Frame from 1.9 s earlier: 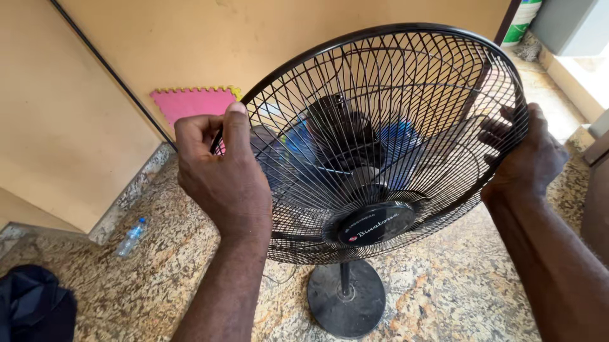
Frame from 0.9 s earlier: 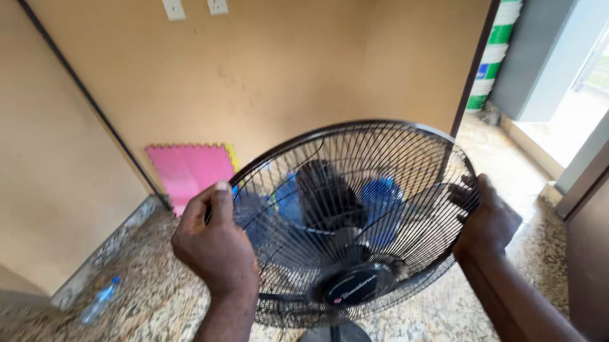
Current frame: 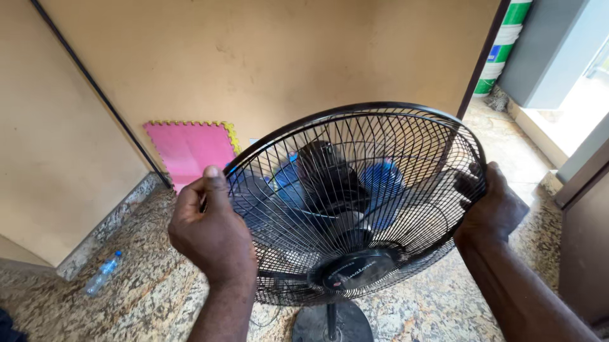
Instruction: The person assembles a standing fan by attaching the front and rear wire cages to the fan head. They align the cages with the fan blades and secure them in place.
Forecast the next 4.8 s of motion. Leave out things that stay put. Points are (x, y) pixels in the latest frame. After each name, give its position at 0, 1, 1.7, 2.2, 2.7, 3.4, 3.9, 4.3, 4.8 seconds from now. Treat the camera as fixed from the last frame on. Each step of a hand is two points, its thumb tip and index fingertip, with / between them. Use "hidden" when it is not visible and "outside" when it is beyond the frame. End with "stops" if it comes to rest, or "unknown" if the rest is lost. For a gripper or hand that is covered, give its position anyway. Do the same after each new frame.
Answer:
front wire fan grille with logo hub: (352, 219) (350, 220) (352, 230) (348, 235) (349, 247) (326, 281) (336, 284) (344, 308) outside
black plastic fan rim ring: (347, 192) (352, 188) (360, 184) (360, 187) (379, 176) (348, 214) (338, 213) (340, 240) (360, 314)
left hand: (215, 174)/(221, 183) (209, 197)/(176, 189) (216, 198)/(218, 183) (230, 185)/(179, 215) (249, 200)/(194, 223) (320, 244)/(224, 229) (317, 257)/(235, 235) (314, 289)/(221, 268) outside
right hand: (495, 162)/(480, 166) (493, 172)/(479, 164) (506, 166)/(477, 164) (476, 162)/(522, 164) (472, 173)/(478, 157) (447, 189)/(444, 176) (429, 180)/(414, 197) (436, 203)/(434, 244) (463, 266)/(457, 304)

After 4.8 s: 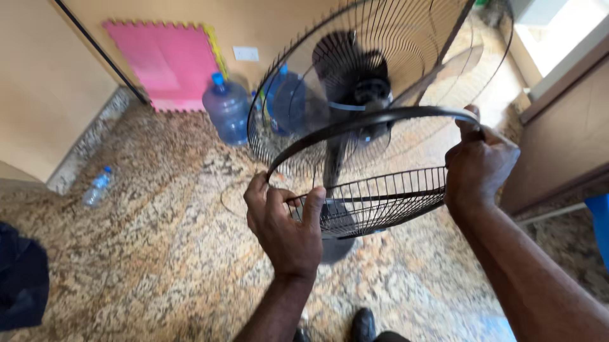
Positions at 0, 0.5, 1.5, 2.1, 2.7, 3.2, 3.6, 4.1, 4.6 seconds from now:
front wire fan grille with logo hub: (371, 201) (302, 316) outside outside outside hidden hidden hidden hidden
black plastic fan rim ring: (373, 157) (328, 228) outside outside outside outside outside (263, 328) (372, 205)
left hand: (322, 187)/(299, 203) (283, 279)/(261, 299) outside outside outside outside outside outside (218, 318)/(151, 334)
right hand: (468, 105)/(454, 140) (398, 198)/(401, 216) outside outside outside outside (309, 340)/(271, 337) (470, 267)/(428, 251) (574, 180)/(531, 165)

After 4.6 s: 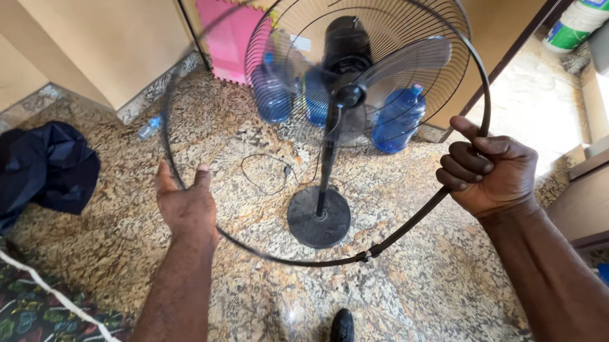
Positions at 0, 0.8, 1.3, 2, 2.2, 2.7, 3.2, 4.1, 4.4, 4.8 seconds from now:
black plastic fan rim ring: (325, 119) (357, 48) (380, 56) (340, 48) (337, 62) (338, 69) (351, 43) (345, 52) (345, 48) (351, 34)
left hand: (203, 168)/(161, 166) (233, 112)/(241, 109) (250, 64)/(243, 49) (221, 55)/(222, 44) (221, 58)/(221, 49) (229, 63)/(228, 57) (231, 56)/(231, 40) (227, 64)/(223, 53) (241, 35)/(234, 19) outside
right hand: (486, 141)/(458, 124) (519, 96)/(524, 81) (490, 115)/(497, 103) (468, 102)/(473, 89) (466, 97)/(470, 84) (452, 101)/(452, 90) (457, 92)/(454, 86) (460, 81)/(458, 75) (457, 77)/(458, 72) (464, 52)/(465, 43)

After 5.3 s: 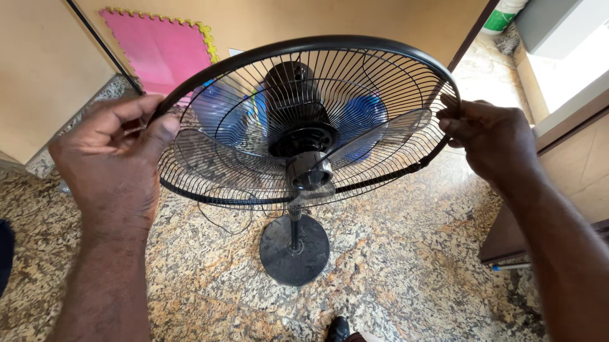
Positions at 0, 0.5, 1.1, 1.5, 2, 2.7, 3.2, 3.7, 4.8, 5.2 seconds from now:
black plastic fan rim ring: (306, 121) (298, 119) (291, 115) (274, 134) (280, 124) (302, 117) (297, 116) (300, 113) (308, 125) (311, 130)
left hand: (169, 114)/(158, 101) (171, 187)/(156, 169) (205, 215)/(198, 206) (219, 221)/(216, 216) (197, 218)/(190, 211) (150, 175)/(136, 163) (133, 140)/(122, 133) (143, 131)/(118, 112) (199, 77)/(180, 55) (207, 69)/(192, 62)
right hand: (445, 124)/(443, 112) (431, 153)/(429, 140) (413, 172)/(416, 150) (395, 183)/(401, 163) (407, 182)/(413, 157) (427, 158)/(428, 141) (455, 124)/(453, 110) (450, 126)/(452, 106) (454, 103)/(457, 83) (448, 98)/(454, 82)

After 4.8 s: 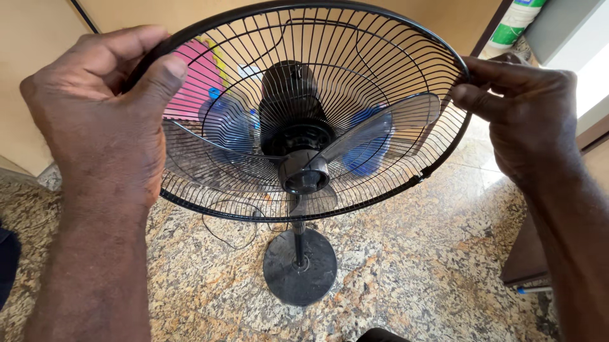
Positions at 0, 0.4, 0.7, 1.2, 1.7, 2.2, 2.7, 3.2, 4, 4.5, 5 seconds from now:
black plastic fan rim ring: (299, 111) (302, 116) (304, 112) (296, 116) (296, 123) (297, 123) (290, 128) (299, 120) (290, 121) stops
left hand: (178, 56)/(158, 33) (188, 50)/(172, 42) (222, 44)/(203, 21) (261, 27)/(238, 14) (319, 43)/(304, 16) (337, 45)/(307, 5) (341, 31)/(311, 25) (209, 52)/(192, 27) (218, 53)/(201, 45) (248, 43)/(218, 32) (145, 130)/(128, 108)
right hand: (456, 86)/(458, 65) (448, 79)/(454, 61) (448, 78)/(452, 59) (441, 75)/(443, 53) (434, 84)/(433, 60) (432, 79)/(435, 63) (422, 83)/(430, 62) (421, 65)/(427, 39) (404, 39)/(407, 29) (401, 37)/(408, 28) (438, 100)/(442, 77)

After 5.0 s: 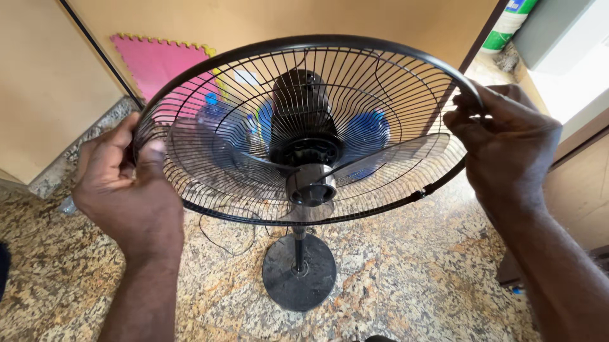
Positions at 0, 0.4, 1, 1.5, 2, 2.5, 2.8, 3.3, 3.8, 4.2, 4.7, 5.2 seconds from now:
black plastic fan rim ring: (309, 131) (298, 132) (301, 130) (307, 131) (304, 135) (260, 213) (260, 213) (260, 213) (260, 213) (260, 213) (260, 213) hidden
left hand: (154, 137)/(138, 114) (141, 146)/(132, 128) (162, 195)/(153, 189) (180, 217)/(172, 211) (179, 220)/(171, 222) (164, 303)/(219, 274) outside/(258, 302) outside outside unknown
right hand: (451, 109)/(456, 86) (464, 111)/(472, 99) (439, 169)/(444, 156) (429, 183)/(438, 161) (432, 185)/(439, 164) (422, 246)/(414, 234) (433, 271)/(382, 263) (407, 312)/(331, 300) outside outside outside unknown

